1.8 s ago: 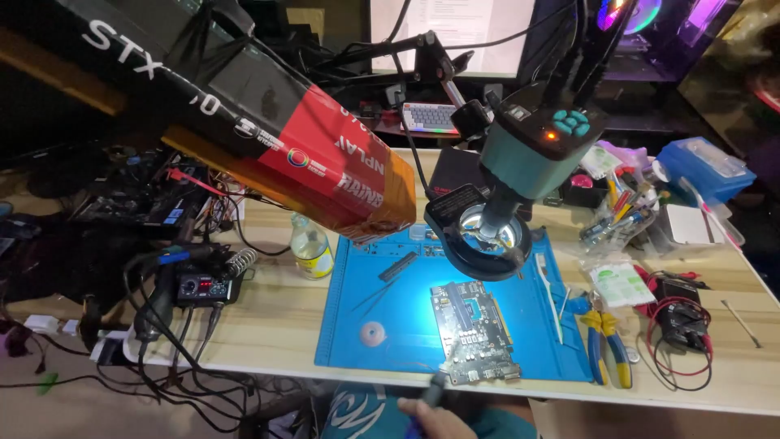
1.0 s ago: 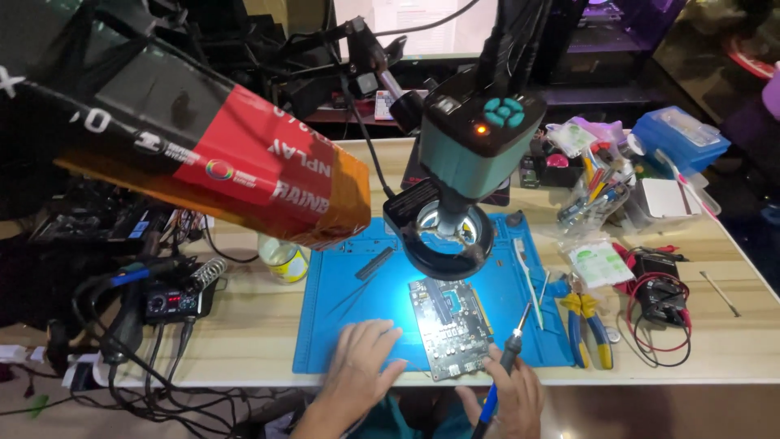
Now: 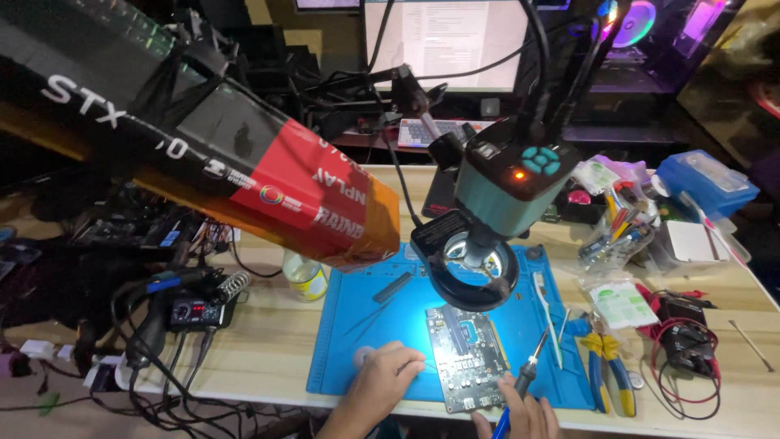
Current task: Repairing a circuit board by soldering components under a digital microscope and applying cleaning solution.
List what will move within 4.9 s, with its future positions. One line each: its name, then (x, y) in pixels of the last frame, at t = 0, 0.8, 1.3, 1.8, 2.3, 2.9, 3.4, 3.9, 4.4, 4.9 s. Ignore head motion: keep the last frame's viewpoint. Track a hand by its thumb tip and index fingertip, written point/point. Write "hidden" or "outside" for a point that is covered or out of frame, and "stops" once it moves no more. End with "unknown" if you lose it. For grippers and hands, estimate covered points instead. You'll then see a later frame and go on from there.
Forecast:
blue-handled soldering iron: (514, 400) (509, 414) (516, 412) (496, 398) (498, 372) stops
thin copper desoldering wick: hidden hidden (427, 341) (424, 326) (428, 328) (428, 329) (429, 331) hidden hidden hidden
left hand: (421, 360)/(423, 367) (417, 341)/(414, 350) (416, 343)/(407, 354) (416, 327)/(420, 326) (416, 329)/(423, 314) (418, 329)/(421, 313) (419, 331)/(420, 328) (420, 331)/(416, 334) (420, 330)/(411, 340) (420, 329)/(411, 341)
right hand: (474, 407)/(503, 381) (492, 411)/(498, 382) (502, 427)/(510, 384) (479, 392)/(483, 364) (483, 360)/(486, 345) (482, 354)/(483, 345) (484, 359)/(483, 352) stops

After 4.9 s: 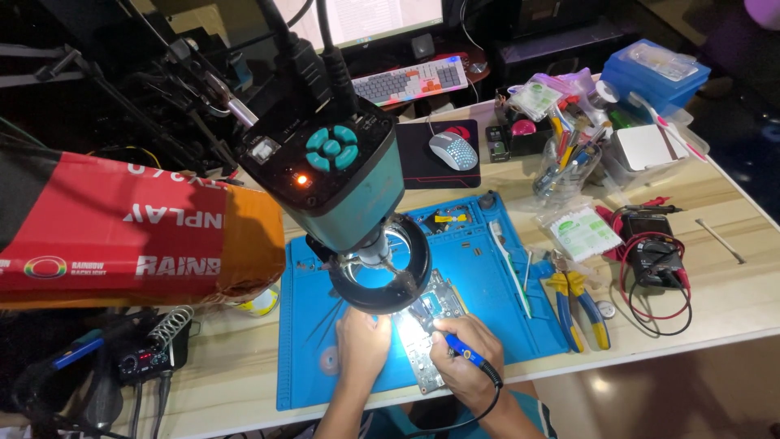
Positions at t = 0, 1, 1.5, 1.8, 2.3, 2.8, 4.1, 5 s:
blue-handled soldering iron: (455, 343) (455, 343) (452, 344) (450, 346) (440, 354) stops
left hand: (379, 311)/(370, 327) (379, 312)/(373, 324) (379, 315)/(375, 323) (381, 317)/(383, 312) (380, 318)/(383, 308) (377, 316)/(374, 321) stops
right hand: (439, 334)/(437, 325) (439, 334)/(437, 327) (438, 336)/(436, 328) (437, 338)/(434, 330) (429, 344)/(426, 339) stops

